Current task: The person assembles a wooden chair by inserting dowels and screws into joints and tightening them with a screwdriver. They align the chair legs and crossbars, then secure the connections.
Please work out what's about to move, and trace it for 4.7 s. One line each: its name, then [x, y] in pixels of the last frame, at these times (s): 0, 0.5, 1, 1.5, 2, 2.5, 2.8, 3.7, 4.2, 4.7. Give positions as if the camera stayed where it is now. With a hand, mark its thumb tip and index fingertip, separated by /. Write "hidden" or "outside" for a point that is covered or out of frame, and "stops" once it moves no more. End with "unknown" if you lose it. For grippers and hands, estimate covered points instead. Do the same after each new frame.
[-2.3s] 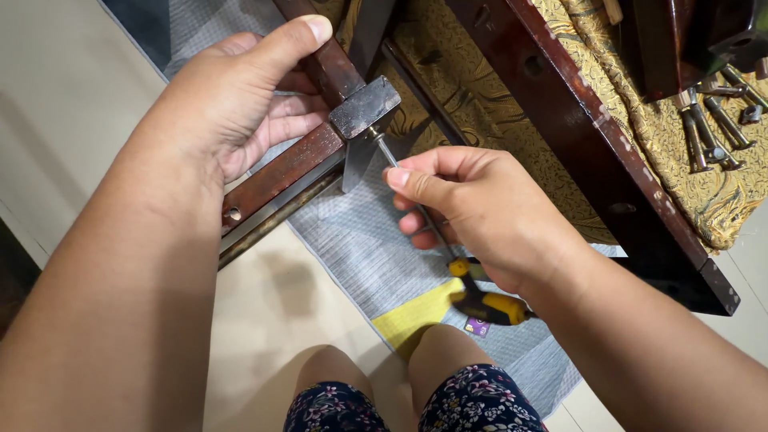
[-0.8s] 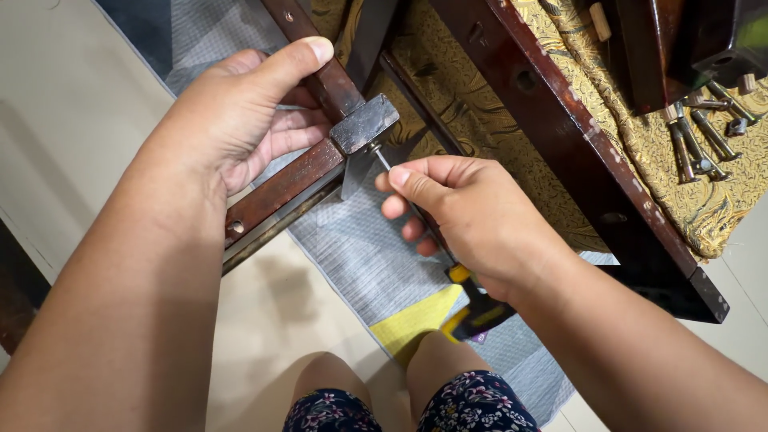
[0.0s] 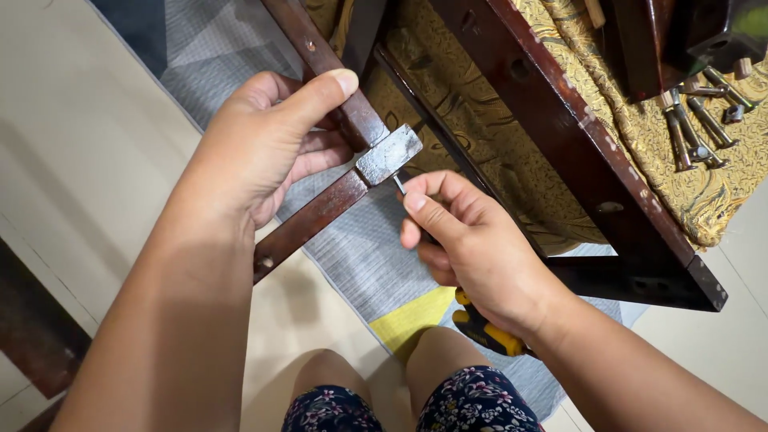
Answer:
yellow and black T-handle screwdriver: [476, 314] [474, 316] [474, 316] [469, 302] [472, 299] [463, 301] [465, 306] [532, 257] [474, 242] [464, 237]
dark wooden chair frame with protruding crossbars: [326, 206] [321, 202] [315, 200] [313, 197] [313, 197] [309, 197] [308, 197] [301, 197] [313, 198] [313, 198]
left hand: [337, 77]/[330, 94] [332, 79]/[324, 93] [326, 73]/[324, 92] [325, 72]/[323, 91] [325, 74]/[323, 92] [322, 70]/[322, 88] [320, 69]/[320, 85] [341, 100]/[302, 72] [346, 81]/outside [322, 37]/[331, 69]
right hand: [405, 195]/[394, 199] [399, 194]/[391, 205] [388, 191]/[389, 196] [403, 191]/[397, 203] [398, 196]/[396, 207] [400, 187]/[381, 201] [397, 180]/[375, 203] [420, 148]/[394, 161] [377, 78]/[390, 83] [343, 111]/[366, 95]

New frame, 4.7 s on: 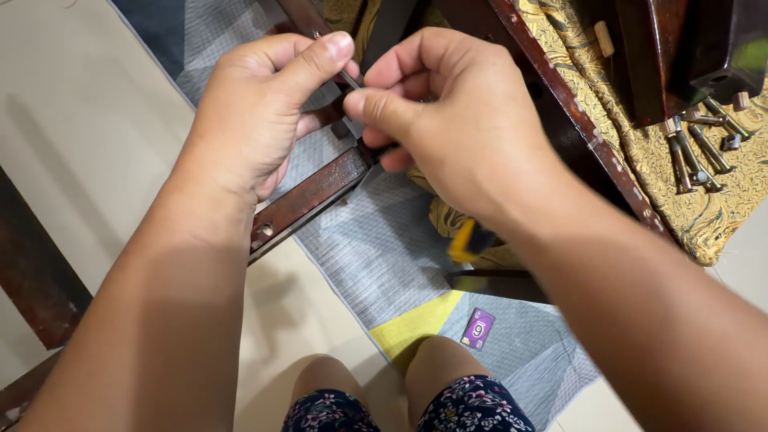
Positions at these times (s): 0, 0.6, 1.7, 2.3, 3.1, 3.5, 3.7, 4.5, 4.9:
yellow and black T-handle screwdriver: [470, 235] [471, 220] [473, 256] [476, 250] [466, 267] [461, 263] [464, 266] [485, 272] [744, 215]
dark wooden chair frame with protruding crossbars: [318, 192] [318, 192] [302, 155] [299, 156] [308, 157] [309, 164] [314, 163] [325, 173] [313, 171]
left hand: [334, 38]/[342, 70] [310, 26]/[318, 49] [313, 38]/[312, 13] [314, 45]/[308, 26] [320, 15]/[294, 36] [323, 21]/[297, 38] [330, 26]/[308, 40] [347, 36]/[319, 51] [341, 48]/[301, 46]
right hand: [353, 111]/[375, 95] [428, 270]/[425, 239] [461, 264]/[450, 208] [470, 256]/[453, 202] [442, 278]/[435, 225] [460, 270]/[434, 234] [463, 266]/[435, 239] [474, 272]/[442, 241] [604, 252]/[620, 156]

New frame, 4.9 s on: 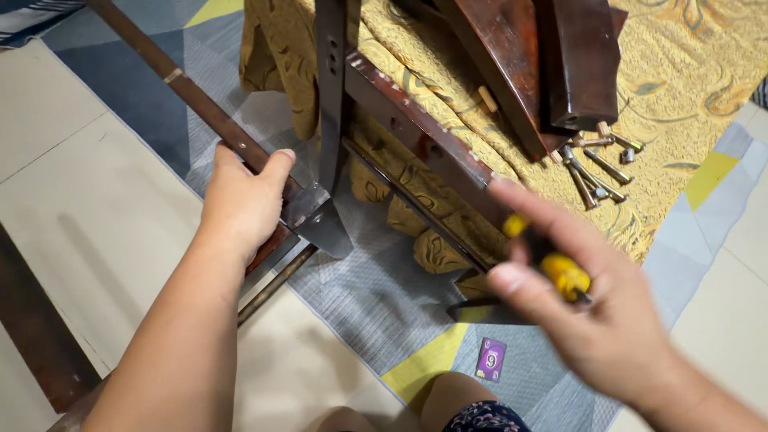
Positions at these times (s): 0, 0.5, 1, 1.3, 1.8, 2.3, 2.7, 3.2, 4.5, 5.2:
yellow and black T-handle screwdriver: [526, 236] [531, 200] [516, 191] [521, 166] stops
dark wooden chair frame with protruding crossbars: [274, 246] [284, 251] [185, 334] [171, 347] [143, 366] [154, 368] [156, 369] [116, 363] [77, 361] [84, 296]
left hand: [289, 148]/[262, 150] [290, 157]/[249, 154] [301, 167]/[251, 163] [275, 171]/[253, 162] [244, 211]/[240, 193] [74, 375]/[162, 340] [130, 365]/[145, 363] outside outside [78, 304]/outside
right hand: [503, 273]/[502, 194] [486, 213]/[510, 138] [473, 224]/[508, 135] [475, 221]/[472, 161] [307, 181]/[303, 164] [313, 190]/[316, 185] [321, 205]/[318, 196] [266, 319]/[299, 280] [309, 323]/[317, 300] [306, 326]/[317, 306]

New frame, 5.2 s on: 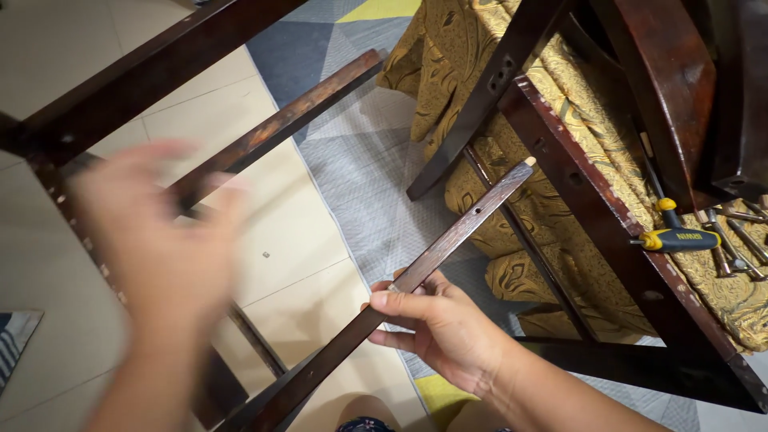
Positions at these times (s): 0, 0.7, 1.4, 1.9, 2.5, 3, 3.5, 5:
dark wooden chair frame with protruding crossbars: [228, 204] [171, 222] [234, 280] [220, 288] [227, 277] [230, 297] [254, 309] [302, 314]
dark wooden chair side frame: [596, 204] [596, 204] [596, 204] [596, 204] [596, 204] [596, 204] [596, 204] [602, 253]
left hand: [225, 208]/[177, 182] [376, 326]/[360, 292] [379, 388]/[368, 361] outside/[389, 385] outside/[400, 375] [514, 395]/[490, 350] [521, 414]/[491, 382] outside/[511, 380]
right hand: [380, 295]/[388, 284] [448, 198]/[428, 213] [492, 259]/[477, 283] [527, 304]/[505, 321] [536, 307]/[516, 322] [532, 318]/[508, 339] [547, 346]/[520, 374] [644, 350]/[627, 323]

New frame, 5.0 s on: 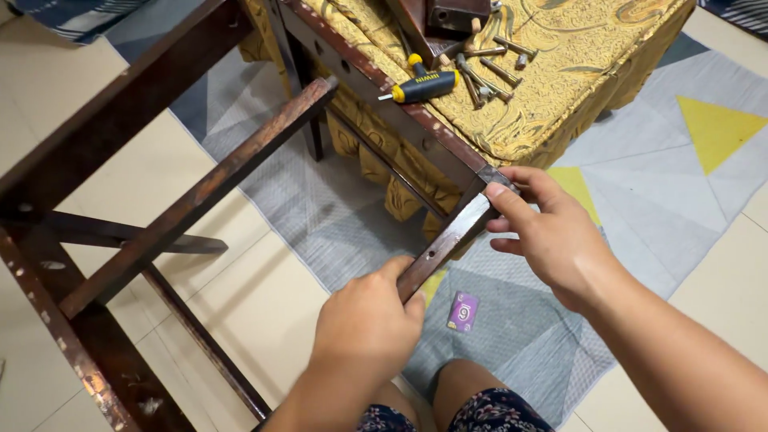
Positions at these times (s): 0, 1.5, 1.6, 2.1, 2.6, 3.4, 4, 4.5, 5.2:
dark wooden chair frame with protruding crossbars: [156, 246] [152, 237] [155, 232] [156, 235] [174, 237] [176, 234] [174, 237] [175, 238] [178, 231]
dark wooden chair side frame: [384, 106] [363, 101] [365, 99] [366, 102] [378, 98] [383, 95] [383, 99] [381, 94] [376, 94]
left hand: [420, 299]/[406, 264] [466, 248]/[454, 235] [462, 246]/[454, 234] [450, 230]/[457, 222] [443, 232]/[455, 223] [442, 233]/[446, 236] [444, 236]/[450, 240] [448, 236]/[446, 254] [451, 239]/[447, 254]
right hand: [493, 189]/[494, 179] [487, 218]/[488, 195] [488, 220]/[489, 195] [490, 224]/[488, 196] [490, 222]/[485, 197] [483, 231]/[475, 203] [486, 234]/[473, 203] [486, 240]/[469, 203] [485, 245]/[466, 205]

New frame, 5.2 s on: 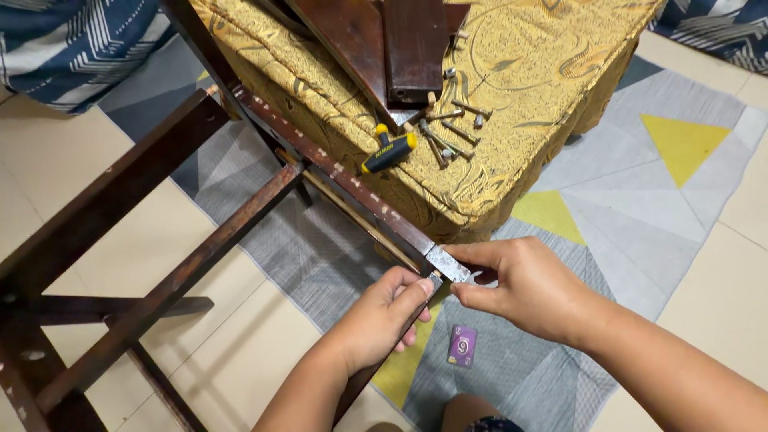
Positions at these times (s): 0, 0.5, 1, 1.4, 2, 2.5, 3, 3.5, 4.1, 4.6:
dark wooden chair frame with protruding crossbars: [156, 300] [154, 302] [152, 309] [160, 291] [160, 291] [160, 291] [160, 291] [160, 291] [160, 291] [210, 288]
dark wooden chair side frame: [330, 170] [336, 173] [322, 166] [344, 214] stops
small wooden dowel: hidden hidden hidden hidden hidden hidden hidden [352, 91] [259, 139] hidden
left hand: [427, 284]/[427, 296] [451, 315]/[437, 296] [430, 273]/[412, 269] [396, 186]/[380, 163] [418, 132]/[388, 93] [374, 118]/[368, 89] [385, 102]/[367, 87] [350, 101]/[334, 105] [248, 140]/[250, 142] [231, 128]/[226, 136]
right hand: [457, 293]/[439, 251] [447, 298]/[447, 265] [432, 259]/[431, 238] [439, 207]/[437, 194] [420, 205]/[418, 163] [418, 198]/[416, 155] [418, 194]/[418, 156] [423, 155]/[420, 134] [265, 135]/[267, 127] [260, 86]/[267, 94]

